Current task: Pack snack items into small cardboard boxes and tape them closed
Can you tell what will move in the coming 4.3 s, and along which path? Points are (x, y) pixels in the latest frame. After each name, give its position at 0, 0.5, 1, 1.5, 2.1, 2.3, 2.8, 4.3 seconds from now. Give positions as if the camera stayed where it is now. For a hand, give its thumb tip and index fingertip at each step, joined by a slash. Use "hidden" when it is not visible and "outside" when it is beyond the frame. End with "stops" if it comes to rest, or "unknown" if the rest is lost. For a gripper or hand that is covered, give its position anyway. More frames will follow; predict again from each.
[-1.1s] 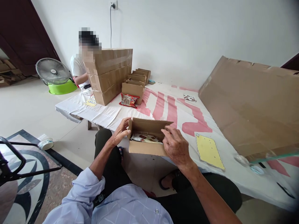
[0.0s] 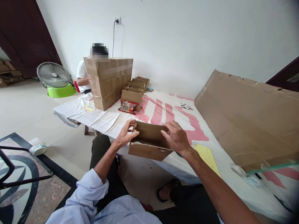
small brown cardboard box: (149, 141) (151, 139) (151, 141) (152, 143) (147, 166) (145, 168) (146, 170) (150, 136)
white Super Meal snack packet: hidden hidden (148, 145) (149, 147) (147, 159) (146, 167) (145, 162) hidden
left hand: (138, 132)/(136, 121) (142, 138)/(140, 126) (141, 141)/(139, 128) (141, 144)/(139, 129) (135, 159)/(134, 147) (134, 163)/(131, 156) (133, 158)/(132, 147) (138, 123)/(136, 125)
right hand: (163, 130)/(160, 126) (155, 129)/(164, 130) (152, 126)/(154, 129) (154, 124)/(156, 128) (163, 152)/(161, 153) (164, 162)/(160, 164) (164, 156)/(163, 154) (164, 123)/(162, 128)

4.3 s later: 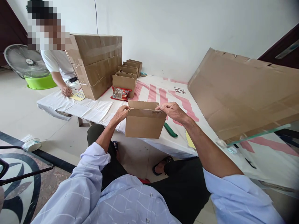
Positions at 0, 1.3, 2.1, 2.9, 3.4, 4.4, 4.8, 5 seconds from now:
small brown cardboard box: (145, 121) (138, 131) (142, 126) (140, 109) stops
white Super Meal snack packet: hidden (141, 135) (143, 125) (158, 121) (142, 135) (120, 115) (116, 125) (117, 129)
left hand: (132, 110)/(131, 112) (133, 133)/(130, 123) (133, 138)/(129, 113) (128, 120)/(123, 109) (149, 152)/(140, 129) (109, 121)/(111, 120) (108, 127)/(110, 128) (110, 128)/(110, 132)
right hand: (159, 107)/(156, 112) (146, 139)/(144, 135) (149, 119)/(148, 122) (172, 113)/(170, 118) (143, 133)/(140, 137) (131, 120)/(129, 117) (124, 128)/(124, 128) (124, 131)/(124, 132)

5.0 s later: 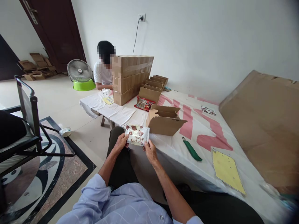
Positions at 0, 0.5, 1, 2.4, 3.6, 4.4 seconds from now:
small brown cardboard box: (164, 121) (164, 121) (164, 121) (164, 121) (164, 121) (171, 120)
white Super Meal snack packet: (137, 136) (143, 114) (142, 113) (136, 118) (164, 140) (176, 146)
left hand: (131, 133)/(130, 137) (132, 112)/(129, 118) (132, 111)/(128, 118) (131, 120)/(128, 121) (154, 132)/(152, 130) (155, 116)/(158, 117)
right hand: (144, 139)/(143, 141) (151, 123)/(149, 116) (151, 121)/(149, 114) (144, 124)/(143, 120) (167, 146)/(167, 143) (179, 152)/(180, 148)

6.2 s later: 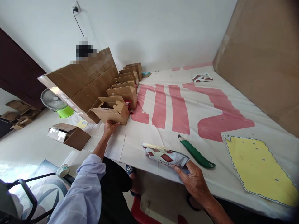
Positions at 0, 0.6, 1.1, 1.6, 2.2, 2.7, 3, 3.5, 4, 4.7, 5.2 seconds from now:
small brown cardboard box: (111, 111) (112, 106) (113, 105) (116, 100) (120, 93) stops
white Super Meal snack packet: (165, 157) (165, 157) (164, 156) (162, 155) (164, 156) (120, 126) (110, 117) (111, 117) (114, 113) (119, 105) (120, 101)
left hand: (119, 123)/(112, 123) (120, 118)/(114, 117) (120, 115)/(116, 116) unknown

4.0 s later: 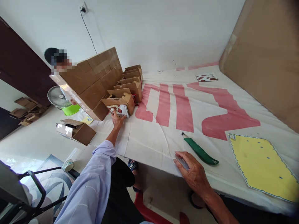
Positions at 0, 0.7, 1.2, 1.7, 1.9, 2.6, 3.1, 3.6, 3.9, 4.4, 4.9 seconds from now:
white Super Meal snack packet: (119, 111) (123, 103) stops
small brown cardboard box: (76, 131) (76, 131) (76, 131) (76, 131) (76, 131) (76, 131) (76, 131) (76, 131) (77, 130) (78, 131) (89, 130)
left hand: (125, 117)/(114, 110) (130, 108)/(120, 102) (131, 105)/(122, 99) (129, 106)/(123, 100) (133, 110)/(129, 103) (139, 156)/(140, 149) (122, 159)/(122, 153) (80, 135)/(67, 132) (80, 127)/(71, 126) (62, 124)/(58, 125) (71, 127)/(70, 127)
right hand: (176, 158)/(175, 154) (177, 159)/(175, 154) (178, 160)/(174, 154) (178, 159)/(174, 156) (177, 160)/(173, 156) (193, 151)/(194, 144) (195, 149)/(196, 141) (195, 149)/(197, 141) (196, 149)/(199, 141) (195, 150)/(196, 141) (195, 150)/(196, 142)

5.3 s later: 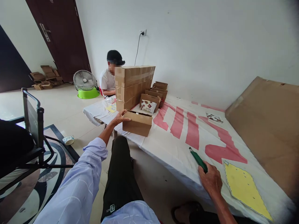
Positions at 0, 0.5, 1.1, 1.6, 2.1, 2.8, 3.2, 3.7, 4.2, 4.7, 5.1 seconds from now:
small brown cardboard box: (137, 123) (159, 143) (165, 148) (164, 146) (165, 147) (164, 148) (158, 149) stops
left hand: (132, 119)/(128, 114) (151, 141)/(148, 130) (157, 145)/(154, 132) (156, 142)/(152, 129) (157, 144)/(154, 131) (157, 144)/(155, 137) (155, 145)/(151, 137) stops
right hand: (200, 165)/(201, 161) (200, 166)/(201, 161) (178, 138)/(176, 133) (169, 133)/(168, 130) (168, 128)/(167, 131) (176, 122)/(174, 127) (218, 148)/(212, 150) outside outside outside outside/(293, 215)

